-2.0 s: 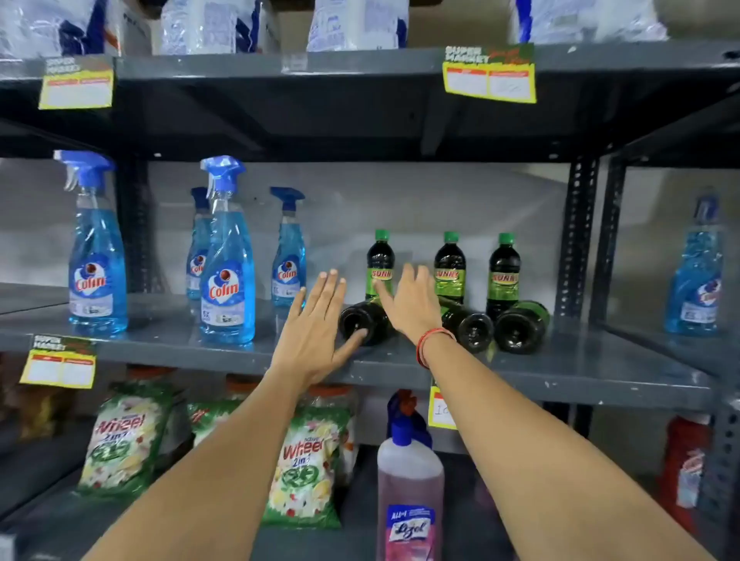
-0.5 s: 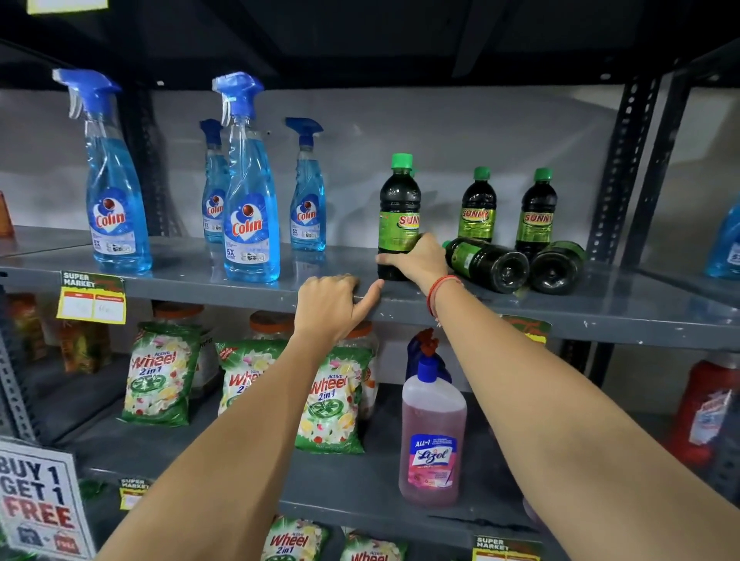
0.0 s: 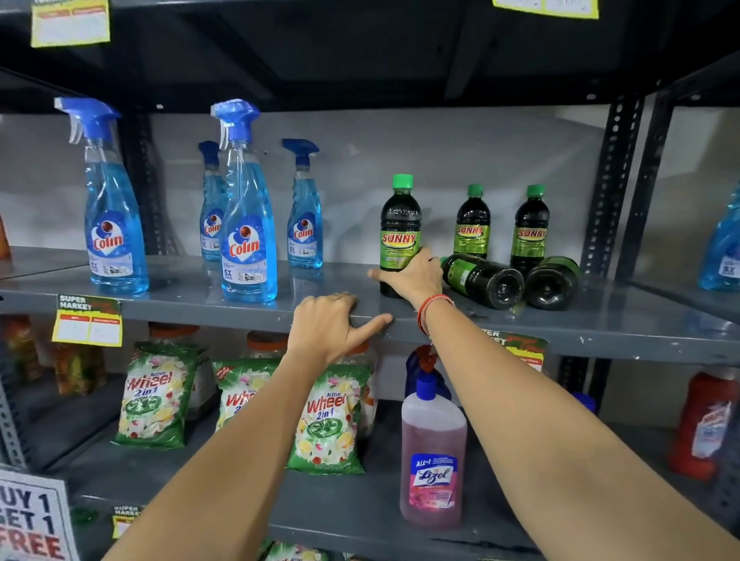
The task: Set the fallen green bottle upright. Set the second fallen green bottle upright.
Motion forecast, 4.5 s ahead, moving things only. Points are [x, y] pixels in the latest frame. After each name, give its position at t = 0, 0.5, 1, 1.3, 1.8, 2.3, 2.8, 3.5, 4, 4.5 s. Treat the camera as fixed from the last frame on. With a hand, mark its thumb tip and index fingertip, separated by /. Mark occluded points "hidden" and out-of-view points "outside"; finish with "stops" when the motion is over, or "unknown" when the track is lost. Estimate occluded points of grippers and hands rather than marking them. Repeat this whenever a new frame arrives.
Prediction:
dark Sunny bottle with green cap: [481, 280] [481, 280] [481, 280] [481, 280] [481, 280] [486, 281] [489, 239] stops
left hand: [387, 313]/[349, 315] [391, 320]/[353, 306] [391, 321]/[351, 308] [394, 322]/[352, 305] [485, 306]/[471, 277] [475, 310]/[448, 319] [475, 308]/[451, 311] [474, 308]/[449, 316] stops
right hand: [369, 270]/[416, 255] [364, 280]/[400, 263] [360, 281]/[407, 263] [358, 280]/[404, 265] [454, 263]/[481, 251] [459, 259]/[473, 269] [453, 258]/[491, 248] [473, 214]/[487, 202] [484, 214]/[501, 198] [478, 220]/[503, 203]

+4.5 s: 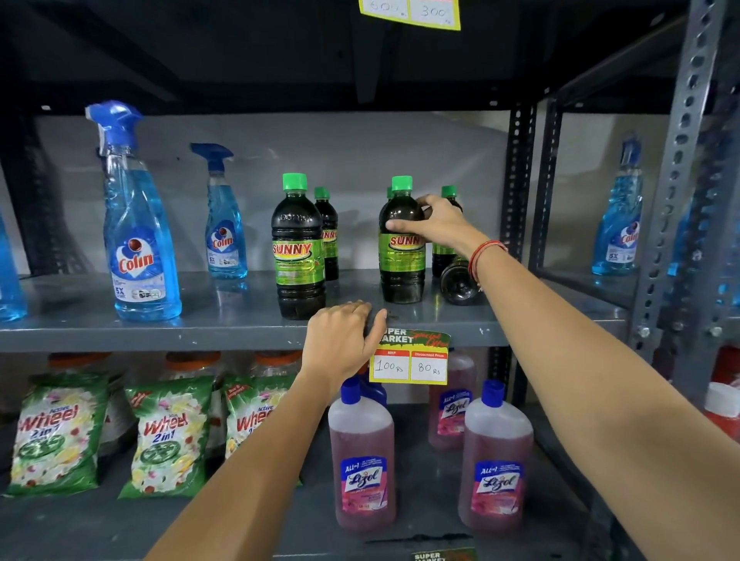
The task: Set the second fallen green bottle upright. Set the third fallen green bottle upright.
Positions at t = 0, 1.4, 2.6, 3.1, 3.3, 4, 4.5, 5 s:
dark Sunny bottle with green cap: [461, 282] [461, 282] [486, 237] [479, 238] [479, 238] [488, 242] [494, 244] [495, 243]
left hand: [381, 308]/[364, 320] [404, 295]/[396, 270] [483, 314]/[455, 327] [482, 314]/[455, 327] [483, 314]/[454, 326] [486, 318]/[458, 329] [498, 306]/[472, 279] [505, 311]/[484, 279]
right hand: [385, 222]/[413, 204] [447, 206]/[468, 227] [466, 271]/[478, 253] [457, 273]/[487, 257] [457, 269]/[478, 259] [467, 279]/[492, 261] [502, 286]/[503, 267] [499, 296]/[503, 275]

